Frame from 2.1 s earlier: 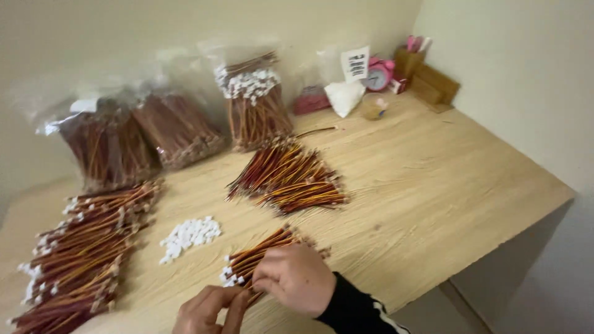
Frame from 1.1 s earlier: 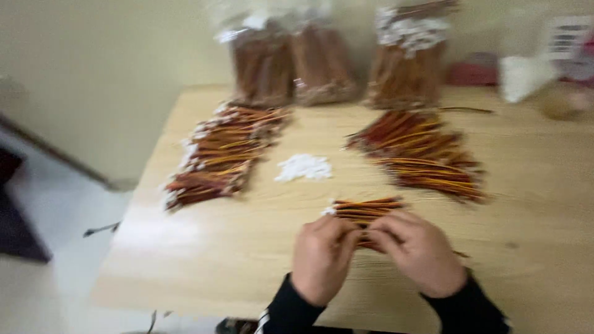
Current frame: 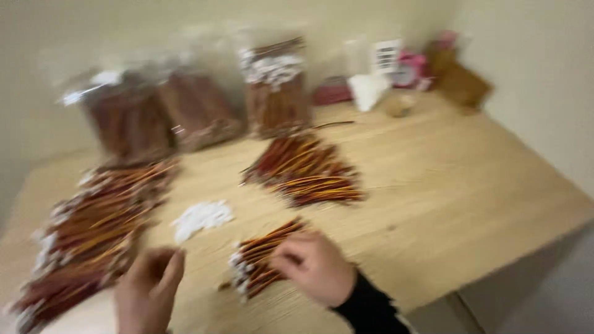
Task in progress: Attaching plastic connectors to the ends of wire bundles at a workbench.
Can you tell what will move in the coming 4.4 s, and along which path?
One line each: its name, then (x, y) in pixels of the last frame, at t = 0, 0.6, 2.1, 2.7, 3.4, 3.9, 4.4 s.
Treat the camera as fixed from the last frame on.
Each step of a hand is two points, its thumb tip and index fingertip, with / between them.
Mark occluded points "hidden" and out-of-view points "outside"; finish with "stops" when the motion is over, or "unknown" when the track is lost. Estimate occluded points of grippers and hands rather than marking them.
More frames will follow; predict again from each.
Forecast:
red, orange and black wire bundle: (290, 260) (280, 275) (284, 281) (283, 282) stops
small white plastic connector: hidden (240, 281) (251, 288) stops
left hand: (182, 257)/(182, 257) (238, 285)/(240, 273) (244, 294)/(249, 276) (242, 296)/(248, 280) stops
right hand: (271, 260)/(278, 266) (258, 277)/(264, 285) (263, 288)/(272, 293) (262, 289)/(274, 293) (260, 289)/(270, 292) stops

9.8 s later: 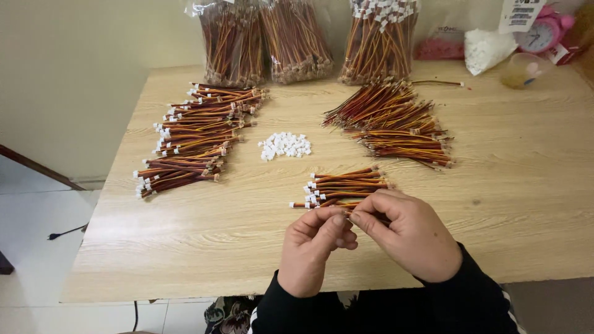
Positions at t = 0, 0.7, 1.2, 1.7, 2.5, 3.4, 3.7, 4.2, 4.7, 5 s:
small white plastic connector: (346, 214) (346, 224) (337, 222) (341, 223) stops
left hand: (339, 219)/(345, 215) (339, 227)/(342, 221) (330, 224)/(334, 215) stops

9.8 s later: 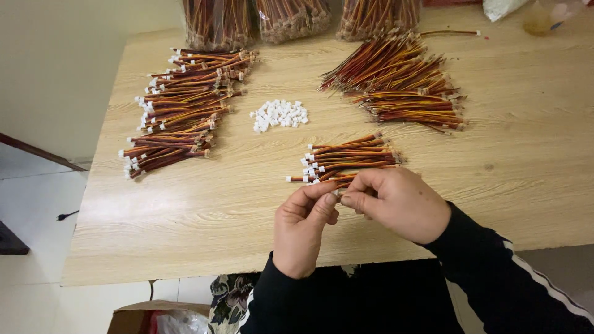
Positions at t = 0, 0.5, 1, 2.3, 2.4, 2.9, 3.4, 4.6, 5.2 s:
red, orange and black wire bundle: (368, 193) (365, 197) (365, 197) (364, 194) (363, 195) (363, 196) (363, 195) (356, 189) (378, 182)
small white plastic connector: (336, 194) (339, 195) (337, 198) (334, 194) (337, 196) (335, 200) (335, 198) (326, 189) (325, 188)
left hand: (333, 196)/(334, 188) (339, 201)/(335, 193) (335, 198)/(330, 192) (332, 199)/(334, 188) (334, 201)/(335, 190) (333, 204)/(334, 193) (332, 201)/(333, 193) (319, 191)/(323, 184) (319, 186)/(324, 182)
right hand: (343, 198)/(354, 207) (343, 208)/(349, 206) (344, 203)/(356, 214) (345, 201)/(354, 210) (345, 201)/(355, 211) (344, 204)/(353, 212) (343, 202)/(351, 211) (338, 199)/(337, 176) (332, 190)/(336, 189)

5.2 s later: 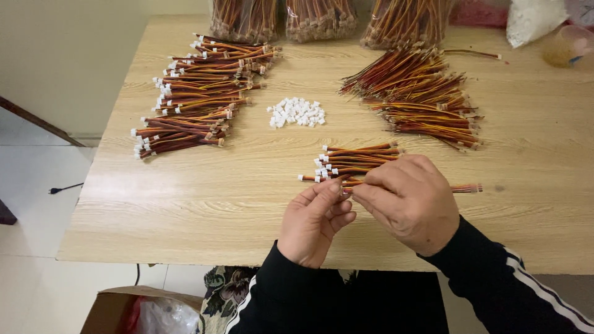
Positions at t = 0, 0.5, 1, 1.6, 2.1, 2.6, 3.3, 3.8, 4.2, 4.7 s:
red, orange and black wire bundle: (399, 189) (407, 188) (409, 183) (411, 187) (408, 191) (383, 198) (383, 199) stops
small white plastic connector: (342, 189) (344, 192) (346, 193) (345, 193) (344, 193) (348, 196) (348, 197) (351, 197) (343, 193) (347, 198)
left hand: (336, 187)/(340, 184) (338, 190)/(341, 184) (338, 192)/(344, 185) (337, 193)/(341, 186) (338, 195)/(340, 187) (345, 198)/(347, 190) (343, 200)/(347, 190) (347, 201)/(349, 194) (339, 196)/(342, 187) (345, 201)/(347, 193)
right hand: (355, 191)/(359, 191) (355, 189)/(362, 195) (361, 191)/(367, 197) (359, 191)/(363, 197) (358, 192)/(361, 197) (359, 202)/(368, 205) (358, 203)/(366, 216) (355, 205)/(372, 218) (359, 198)/(357, 209) (356, 202)/(360, 213)

